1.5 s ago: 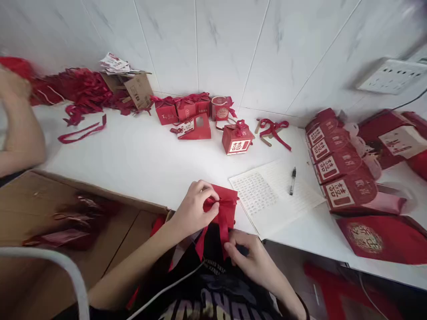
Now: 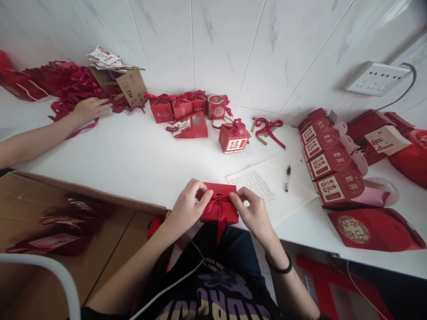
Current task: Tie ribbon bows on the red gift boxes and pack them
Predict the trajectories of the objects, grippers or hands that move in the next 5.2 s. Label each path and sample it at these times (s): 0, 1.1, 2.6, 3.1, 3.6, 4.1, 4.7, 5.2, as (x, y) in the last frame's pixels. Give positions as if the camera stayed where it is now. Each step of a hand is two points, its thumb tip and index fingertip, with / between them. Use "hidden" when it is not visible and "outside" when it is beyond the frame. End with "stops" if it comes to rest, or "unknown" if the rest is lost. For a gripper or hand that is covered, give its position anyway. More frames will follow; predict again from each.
red gift bag box with ribbon bow: (220, 203) (222, 197) (224, 204) (225, 201) (224, 201) (224, 198) (228, 201) (229, 202)
left hand: (210, 190)/(207, 197) (215, 190)/(207, 199) (211, 190)/(206, 201) (208, 190)/(206, 198) (209, 191)/(205, 201) (209, 190)/(206, 193) (222, 198)/(223, 200) (221, 198)/(224, 202)
right hand: (231, 193)/(236, 205) (203, 226)/(204, 216) (238, 194)/(241, 209) (242, 191)/(244, 204) (244, 189)/(245, 199) (223, 223)/(211, 225) (222, 233)/(212, 236) (215, 235)/(209, 239)

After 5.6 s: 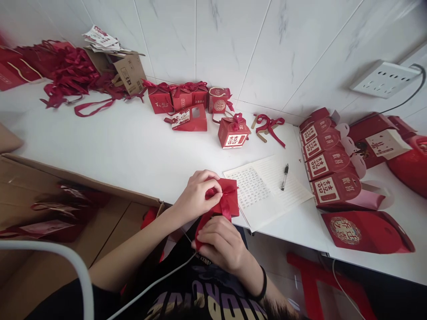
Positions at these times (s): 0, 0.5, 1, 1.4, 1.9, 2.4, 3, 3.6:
left hand: (219, 193)/(220, 196) (210, 186)/(203, 192) (206, 183)/(201, 193) (207, 183)/(202, 193) (188, 189)/(187, 195) (195, 191)/(193, 199) (186, 178)/(190, 184) (211, 183)/(207, 185)
right hand: (199, 246)/(198, 242) (236, 181)/(243, 198) (235, 185)/(236, 198) (238, 183)/(238, 198) (253, 210)/(250, 219) (249, 216)/(246, 222) (246, 222)/(244, 223) (221, 210)/(238, 175)

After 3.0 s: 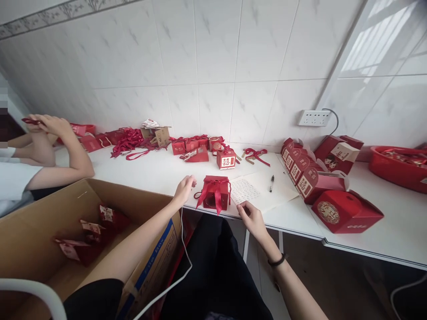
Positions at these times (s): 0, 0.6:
left hand: (193, 176)/(196, 184) (210, 179)/(207, 182)
right hand: (237, 204)/(239, 212) (219, 202)/(228, 176)

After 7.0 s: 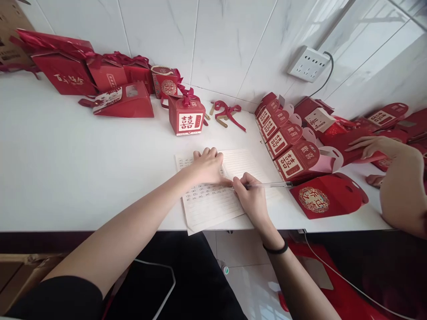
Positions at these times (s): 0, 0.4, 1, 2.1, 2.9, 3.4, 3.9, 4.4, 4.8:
red gift box with white double-happiness label and ribbon: (187, 116) (187, 116) (187, 116) (187, 116) (183, 119) (174, 208) (173, 212) (170, 215) (167, 217)
black-capped pen: (266, 185) (261, 184) (261, 183) (243, 163) (237, 151) (224, 171) (228, 185) hidden hidden
left hand: (230, 181)/(220, 168) (230, 184)/(220, 168) (231, 185)/(220, 168) (171, 126)/(175, 132) (181, 124)/(172, 90) (151, 213)/(176, 163) (147, 174)/(140, 167) (145, 183)/(142, 188) (150, 199)/(153, 189)
right hand: (236, 180)/(243, 192) (235, 182)/(244, 192) (237, 182)/(247, 191) (229, 139)/(229, 151) (225, 143)/(223, 144) (227, 154)/(215, 141) (181, 188)/(176, 174) (170, 198)/(167, 178) (170, 196)/(157, 185)

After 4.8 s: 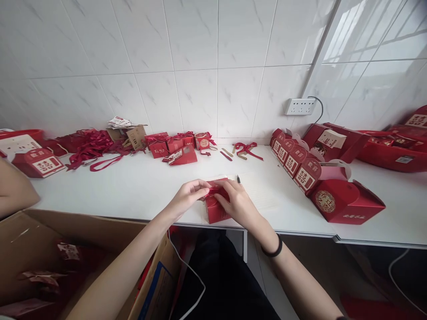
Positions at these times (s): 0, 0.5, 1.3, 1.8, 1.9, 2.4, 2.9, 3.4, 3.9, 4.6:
left hand: (212, 191)/(211, 190) (212, 189)/(213, 190) (209, 189)/(210, 185) (222, 194)/(222, 196) (221, 193)/(220, 195) (219, 194)/(219, 196) (220, 193)/(219, 196) (220, 195)/(220, 196) (221, 193)/(219, 196) (213, 175)/(212, 179)
right hand: (218, 194)/(212, 189) (227, 190)/(221, 195) (217, 206)/(214, 205) (219, 207)/(217, 211) (220, 207)/(221, 213) (209, 218)/(212, 230) (219, 206)/(218, 207) (222, 211)/(216, 214) (222, 230)/(212, 237) (266, 175)/(273, 175)

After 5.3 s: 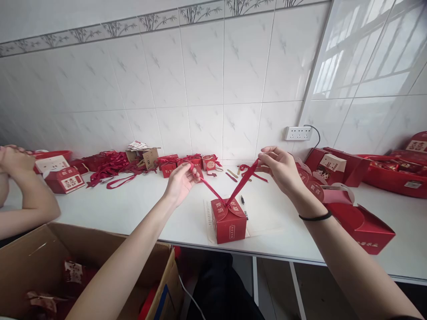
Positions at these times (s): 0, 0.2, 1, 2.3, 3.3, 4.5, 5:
red gift box with white double-happiness label and ribbon: (229, 220) (232, 217) (211, 217) (213, 220) stops
left hand: (192, 165)/(190, 167) (208, 159)/(207, 156) (191, 180)/(190, 178) (210, 204)/(209, 207) stops
right hand: (257, 154)/(263, 154) (236, 138)/(241, 136) (220, 164)/(224, 173) (212, 201)/(212, 205) stops

